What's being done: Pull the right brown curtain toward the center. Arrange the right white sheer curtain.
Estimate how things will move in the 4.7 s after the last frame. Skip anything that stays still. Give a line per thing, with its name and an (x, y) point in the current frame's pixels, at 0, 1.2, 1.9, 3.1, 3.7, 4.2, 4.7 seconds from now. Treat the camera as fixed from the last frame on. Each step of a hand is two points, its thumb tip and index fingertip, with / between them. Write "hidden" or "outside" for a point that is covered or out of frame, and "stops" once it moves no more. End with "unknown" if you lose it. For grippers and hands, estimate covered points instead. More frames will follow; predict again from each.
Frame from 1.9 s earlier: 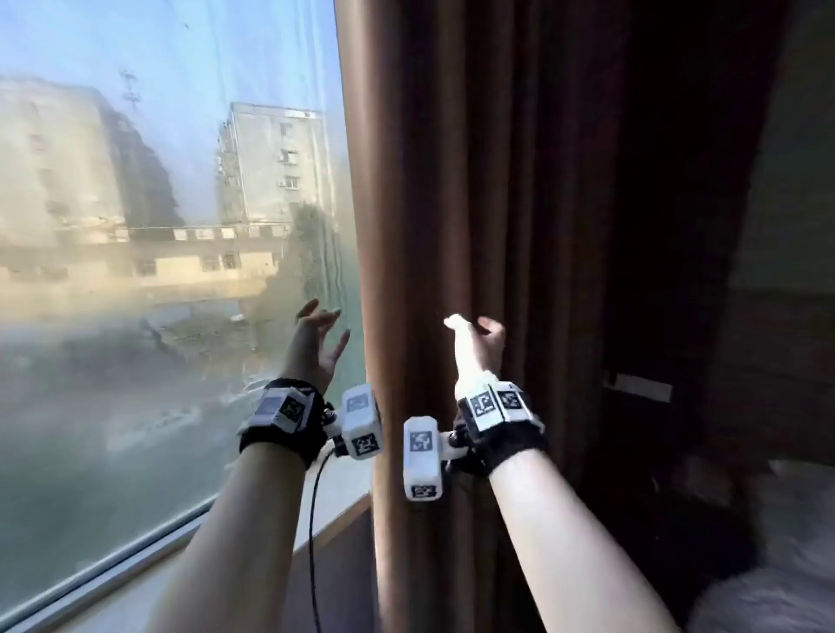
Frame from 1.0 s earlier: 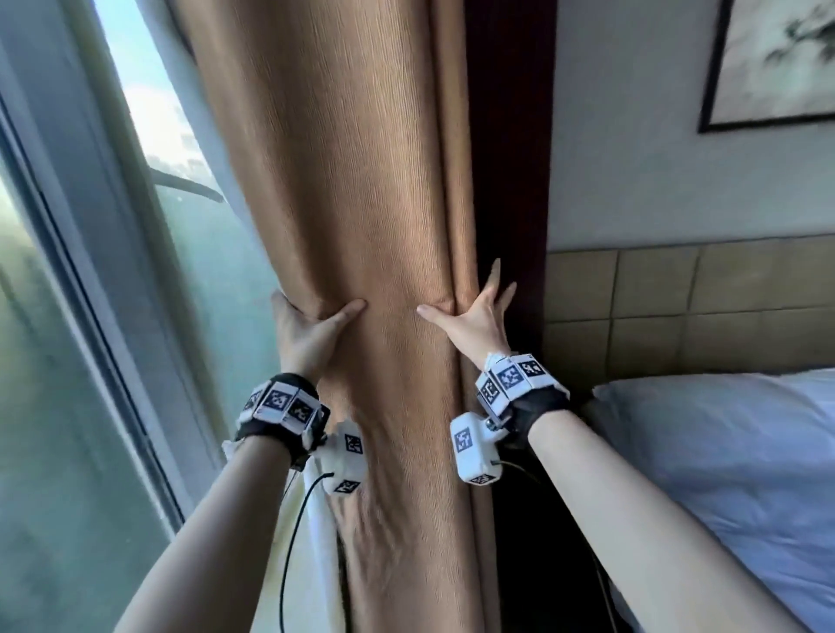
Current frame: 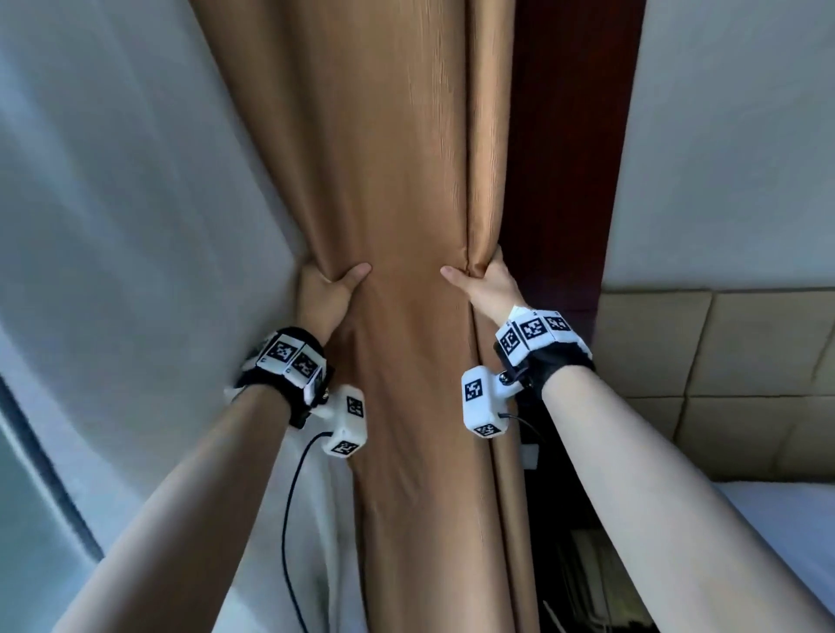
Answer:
brown curtain: (411, 287) (410, 287) (336, 393) (534, 435) (658, 400) (619, 512) (816, 529)
white sheer curtain: (170, 274) (170, 274) (170, 274) (170, 274) (320, 286) (424, 333) (451, 361)
left hand: (367, 265)/(338, 258) (362, 303)/(351, 303) outside/(228, 559) outside (195, 610)/outside outside outside/(305, 547)
right hand: (442, 266)/(479, 245) (439, 317)/(467, 305) (81, 625)/(116, 435) outside outside unknown

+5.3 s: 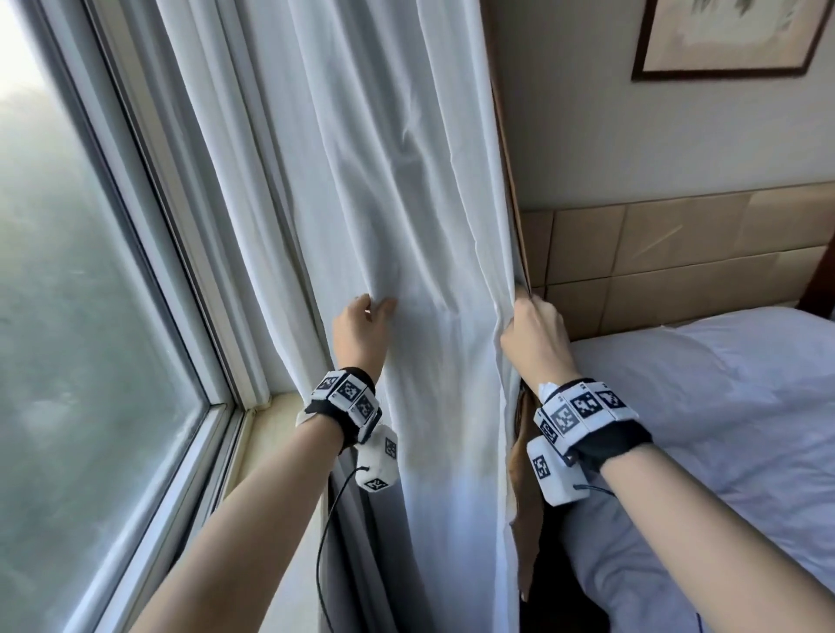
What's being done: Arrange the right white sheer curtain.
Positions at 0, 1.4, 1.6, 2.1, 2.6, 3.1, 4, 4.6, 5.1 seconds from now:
brown curtain: (517, 228) (447, 179) (467, 190) (508, 197) (478, 105) (509, 154) (469, 89) stops
white sheer curtain: (404, 274) (392, 262) (397, 271) (400, 283) (411, 259) (416, 266) (388, 265) (397, 261) (410, 265)
left hand: (392, 301)/(371, 328) (427, 310)/(430, 295) (443, 319)/(453, 307) (368, 330)/(382, 316) (421, 292)/(389, 281) (469, 301)/(473, 304) (492, 373)/(493, 364) (380, 318)/(326, 312) (420, 308)/(417, 306)
right hand: (520, 316)/(514, 287) (443, 321)/(435, 319) (451, 319)/(444, 324) (512, 313)/(507, 286) (487, 317)/(479, 312) (496, 303)/(489, 285) (459, 313)/(474, 303) (481, 315)/(482, 321) (465, 318)/(477, 324)

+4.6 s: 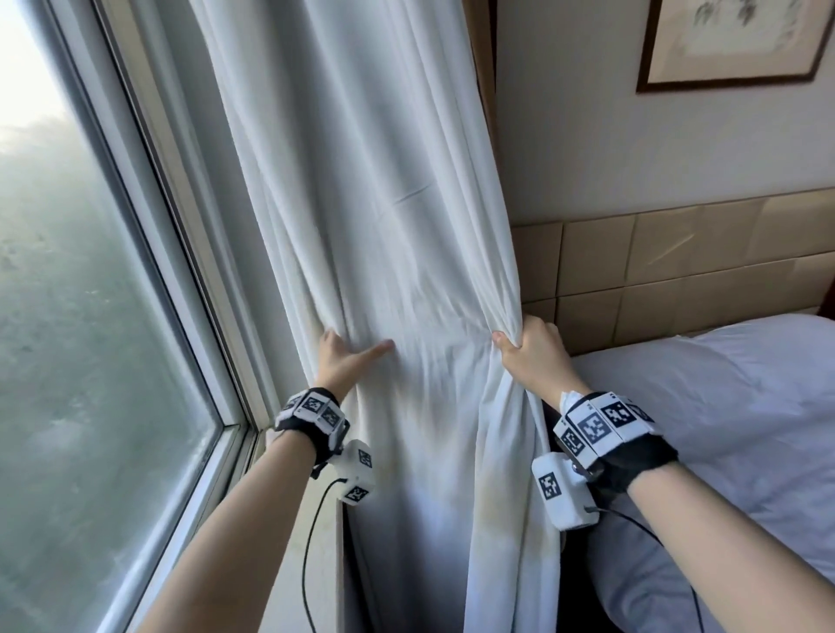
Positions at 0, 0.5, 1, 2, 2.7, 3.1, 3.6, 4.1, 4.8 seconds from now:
white sheer curtain: (411, 281) (424, 284) (419, 280) (430, 276) (433, 279) (429, 282) (406, 280) stops
left hand: (394, 337)/(339, 331) (435, 327)/(431, 324) (459, 348)/(457, 345) (469, 318)/(468, 312) (474, 332)/(475, 322) (451, 312)/(439, 301) (407, 330)/(398, 310) (380, 333)/(370, 362) (478, 365)/(482, 363)
right hand: (498, 333)/(499, 340) (481, 337)/(493, 342) (486, 336)/(490, 340) (480, 349)/(484, 331) (493, 311)/(476, 329) (498, 305)/(486, 324) (514, 327)/(508, 320) (507, 330)/(502, 319) (467, 316)/(469, 320)

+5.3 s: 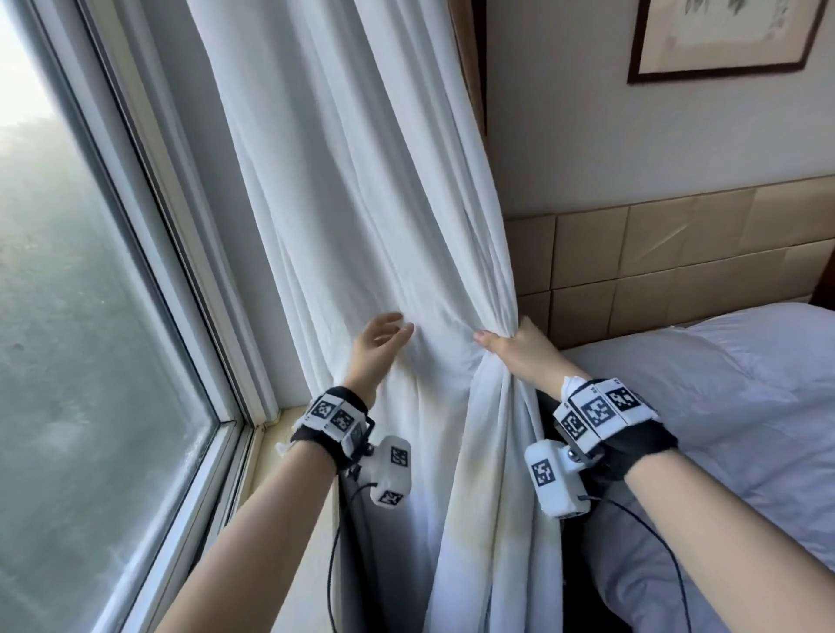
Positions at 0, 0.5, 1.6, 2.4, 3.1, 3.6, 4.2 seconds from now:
white sheer curtain: (411, 274) (418, 273) (394, 277) (396, 247) (385, 234) (372, 244) (372, 260)
left hand: (417, 323)/(408, 313) (449, 335)/(457, 328) (470, 402)/(465, 402) (436, 337)/(437, 326) (407, 332)/(398, 347) (435, 363)/(435, 350) (420, 390)/(421, 379)
right hand: (478, 330)/(479, 325) (451, 336)/(444, 340) (455, 329)/(453, 329) (468, 361)/(466, 344) (459, 351)/(456, 343) (462, 351)/(461, 342) (438, 376)/(450, 356)

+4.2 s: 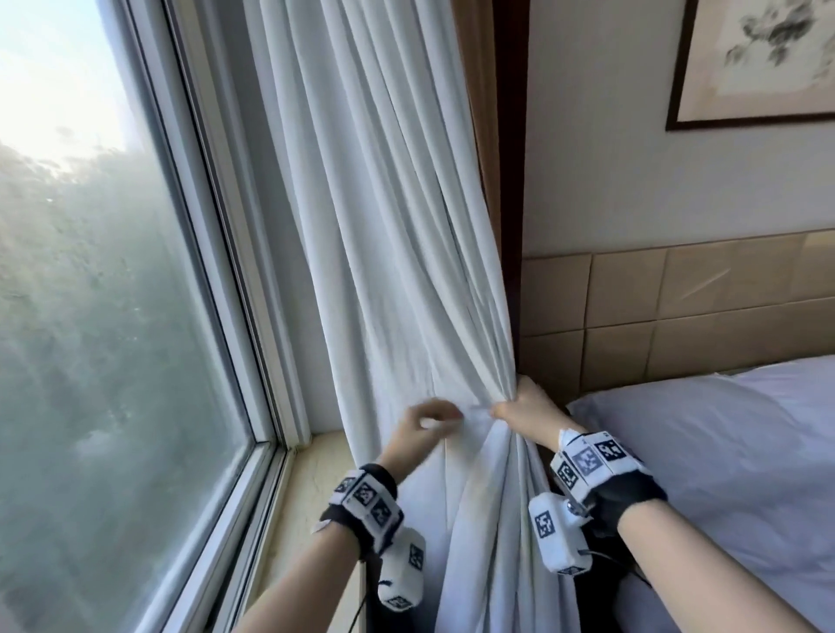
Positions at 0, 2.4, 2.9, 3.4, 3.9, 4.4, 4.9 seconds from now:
white sheer curtain: (417, 294) (429, 323) (429, 329) (418, 332) (405, 334) (418, 331) (426, 316)
left hand: (457, 423)/(459, 413) (427, 362)/(426, 365) (457, 374)/(458, 372) (400, 391)/(395, 401) (479, 423)/(480, 420) (406, 367)/(376, 358) (432, 352)/(457, 364)
right hand: (478, 411)/(488, 392) (469, 416)/(465, 404) (456, 412)/(452, 397) (485, 391)/(482, 381) (437, 375)/(466, 375) (460, 389)/(464, 374) (439, 395)/(446, 379)

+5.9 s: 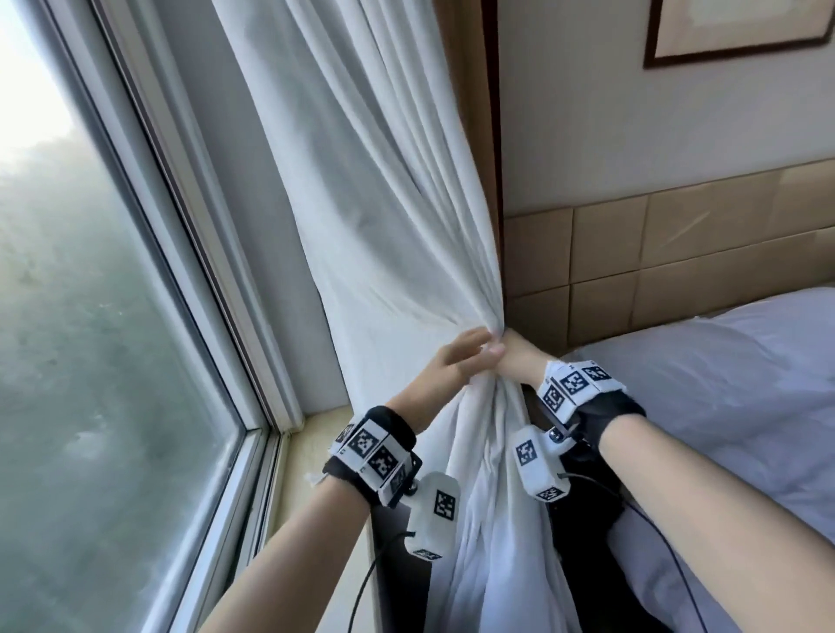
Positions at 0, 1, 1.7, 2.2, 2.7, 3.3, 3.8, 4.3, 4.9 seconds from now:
white sheer curtain: (417, 281) (435, 302) (409, 289) (447, 283) (445, 298) (423, 299) (444, 299) (452, 301) (428, 296)
left hand: (504, 348)/(505, 340) (404, 363)/(403, 371) (494, 422)/(495, 392) (395, 352)/(343, 354) (427, 351)/(410, 351) (412, 344)/(401, 339) unknown
right hand: (470, 367)/(468, 348) (478, 368)/(489, 348) (436, 368)/(479, 338) (502, 368)/(509, 338) (479, 372)/(498, 347) (456, 374)/(480, 360) (452, 385)/(449, 356) (468, 382)/(469, 360) (486, 359)/(503, 346)

